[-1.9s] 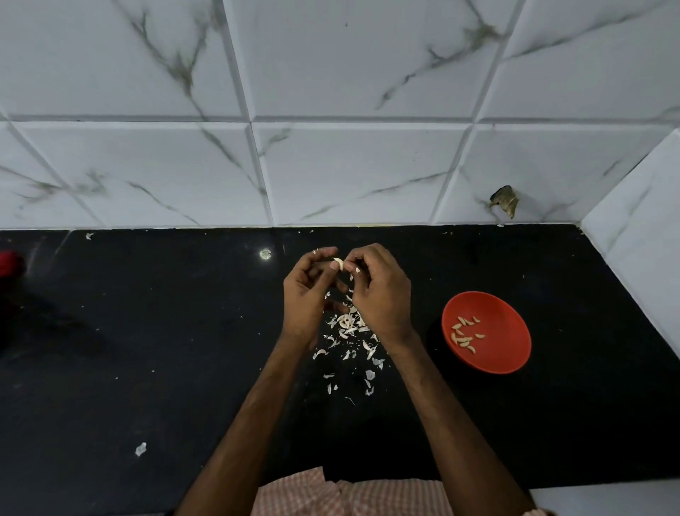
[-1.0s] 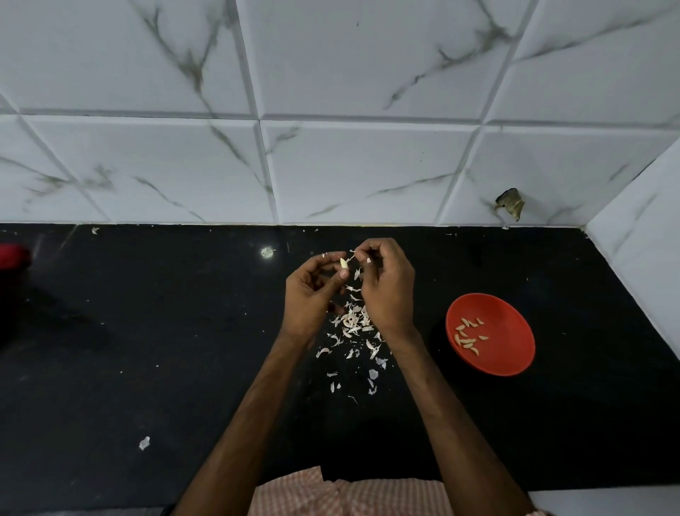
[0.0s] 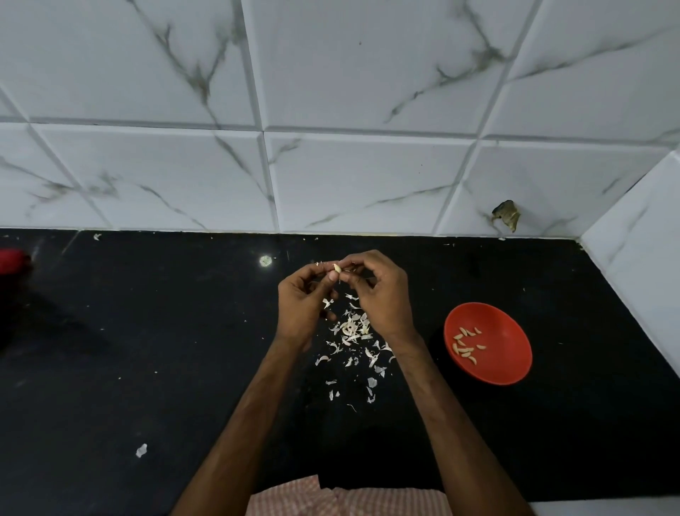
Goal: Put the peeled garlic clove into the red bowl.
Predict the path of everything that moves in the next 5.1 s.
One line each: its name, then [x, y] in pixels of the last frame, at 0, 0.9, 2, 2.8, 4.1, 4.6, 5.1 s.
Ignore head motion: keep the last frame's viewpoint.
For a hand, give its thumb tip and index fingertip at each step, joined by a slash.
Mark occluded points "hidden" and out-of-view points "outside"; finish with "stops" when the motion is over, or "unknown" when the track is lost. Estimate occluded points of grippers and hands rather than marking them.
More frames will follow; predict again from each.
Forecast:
small pale garlic clove: [337, 268] [333, 271] [332, 270] [325, 265] [431, 314] [504, 338] hidden
left hand: [336, 275]/[337, 267] [335, 278]/[333, 278] [327, 275]/[335, 268] [323, 274]/[321, 263] [412, 314]/[419, 306] [464, 323]/[470, 319] [398, 306]/[406, 323]
right hand: [343, 274]/[342, 263] [342, 276]/[342, 276] [338, 272]/[339, 276] [341, 277]/[341, 278] [456, 303]/[428, 295] [531, 330]/[502, 322] [453, 306]/[448, 323]

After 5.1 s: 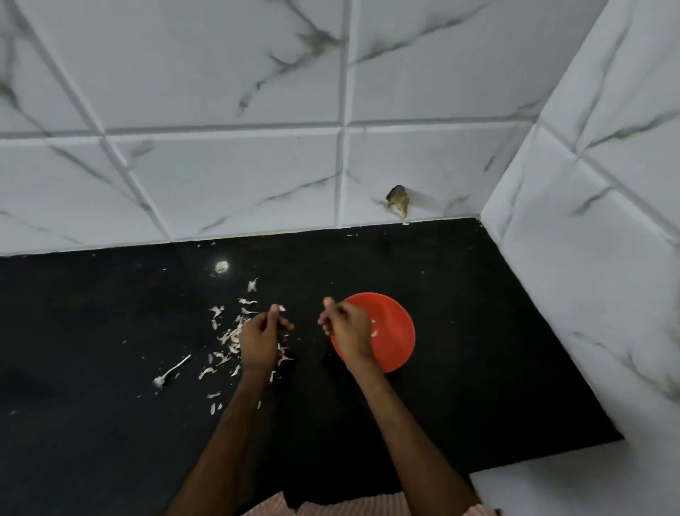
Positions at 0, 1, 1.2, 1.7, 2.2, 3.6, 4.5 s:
left hand: [274, 306]/[286, 324] [210, 368]/[220, 355] [207, 383]/[219, 367] [188, 346]/[182, 348] [189, 337]/[186, 335] [219, 327]/[215, 326] [225, 317]/[221, 316]
right hand: [328, 301]/[323, 319] [276, 363]/[269, 353] [262, 375]/[251, 358] [240, 362]/[243, 368] [258, 355]/[257, 353] [220, 323]/[222, 326] [230, 313]/[229, 313]

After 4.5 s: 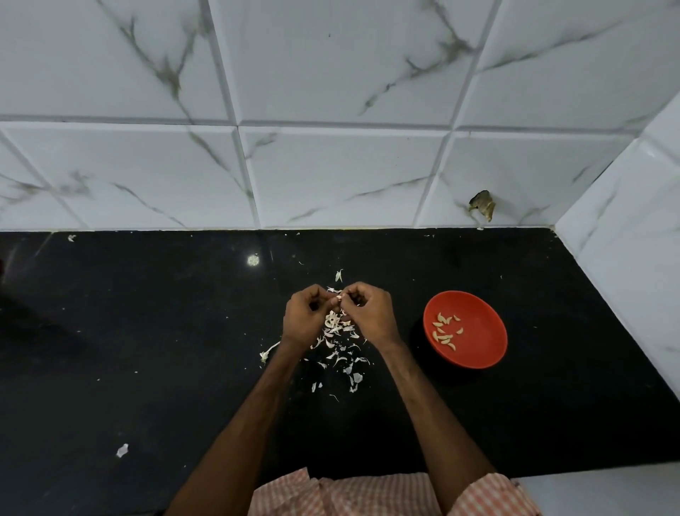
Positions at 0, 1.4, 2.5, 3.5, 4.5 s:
small pale garlic clove: [339, 297] [336, 283] [337, 278] [340, 282] [339, 272]
left hand: [336, 301]/[336, 300] [329, 281]/[333, 290] [336, 280]/[339, 289] [338, 283]/[334, 281] [334, 269]/[337, 277]
right hand: [341, 298]/[340, 298] [343, 283]/[347, 288] [339, 282]/[337, 276] [346, 288]/[344, 284] [344, 278]/[341, 268]

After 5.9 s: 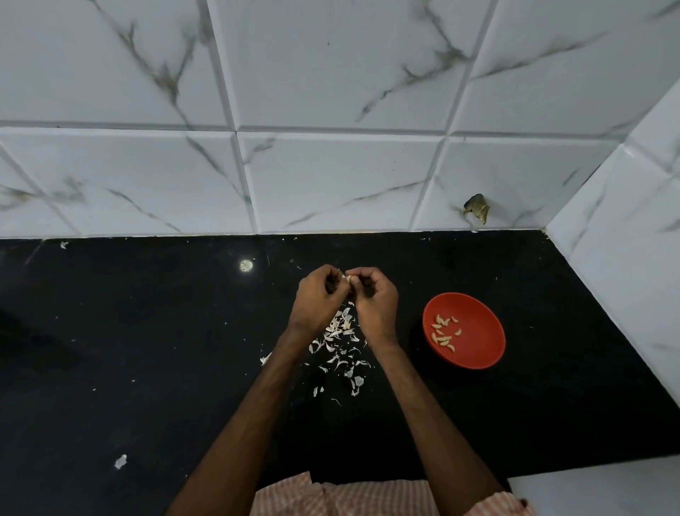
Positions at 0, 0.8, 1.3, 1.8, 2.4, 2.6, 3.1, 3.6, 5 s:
small pale garlic clove: [348, 279] [352, 279] [368, 281] [401, 287] [398, 292] [396, 292] [393, 289] stops
left hand: [347, 277]/[345, 283] [346, 278]/[345, 283] [335, 273]/[341, 281] [361, 291]/[358, 310] [396, 293]/[391, 280] [397, 298]/[391, 290] [391, 295]/[386, 289] [389, 291]/[390, 285] [388, 289]/[387, 287]
right hand: [353, 282]/[348, 276] [354, 282]/[353, 272] [371, 286]/[370, 275] [404, 291]/[403, 283] [402, 292]/[402, 282] [401, 295]/[401, 288] [403, 293]/[402, 286] [396, 294]/[394, 292] [417, 280]/[394, 272]

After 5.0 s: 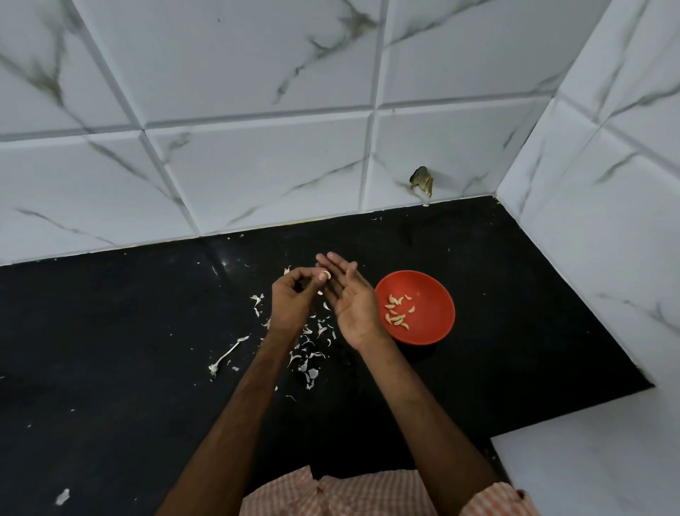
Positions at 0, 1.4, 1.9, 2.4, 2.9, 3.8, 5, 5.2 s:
slender pale garlic clove: hidden hidden hidden hidden [266, 267] [222, 124] [223, 149] [219, 146]
left hand: [323, 277]/[324, 276] [296, 322]/[301, 306] [275, 343]/[280, 333] [278, 315]/[280, 318] [260, 267]/[263, 273] [219, 127]/[212, 123] [215, 154]/[211, 150] [211, 151]/[202, 144]
right hand: [351, 265]/[329, 259] [376, 280]/[366, 280] [320, 341]/[304, 330] [294, 317]/[288, 315] [267, 270]/[264, 272] [233, 124]/[222, 130] [239, 152]/[226, 147] [237, 150]/[224, 146]

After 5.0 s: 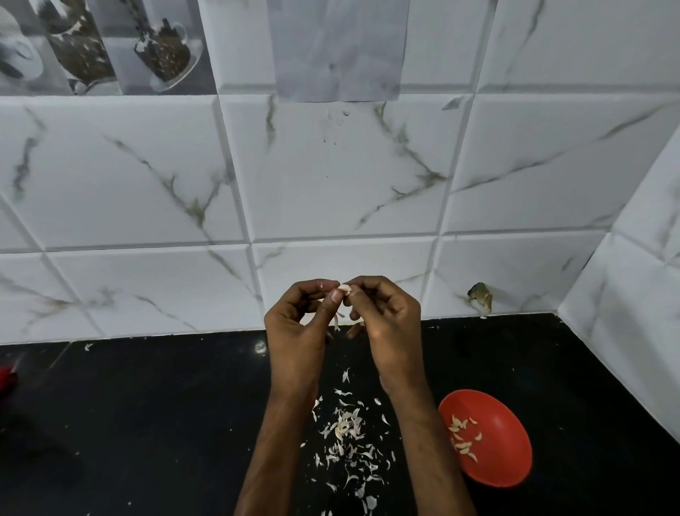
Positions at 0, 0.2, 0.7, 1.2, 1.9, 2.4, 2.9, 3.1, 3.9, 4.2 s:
slender pale garlic clove: [344, 288] [342, 286] [340, 290] [332, 294] [334, 297] [332, 289] [330, 289] [331, 291] [340, 292] [331, 296]
left hand: [339, 293]/[335, 289] [336, 290]/[332, 286] [332, 292]/[327, 279] [326, 295]/[319, 291] [327, 293]/[323, 288] [324, 288]/[327, 284] [331, 295]/[328, 286] [329, 298]/[331, 290] [338, 300]/[337, 293] [325, 294]/[331, 289]
right hand: [353, 289]/[347, 288] [353, 289]/[345, 286] [349, 287]/[344, 287] [340, 293]/[337, 291] [342, 291]/[335, 296] [339, 285]/[335, 289] [340, 284]/[339, 284] [341, 289]/[344, 286] [350, 284]/[347, 286] [350, 284]/[343, 279]

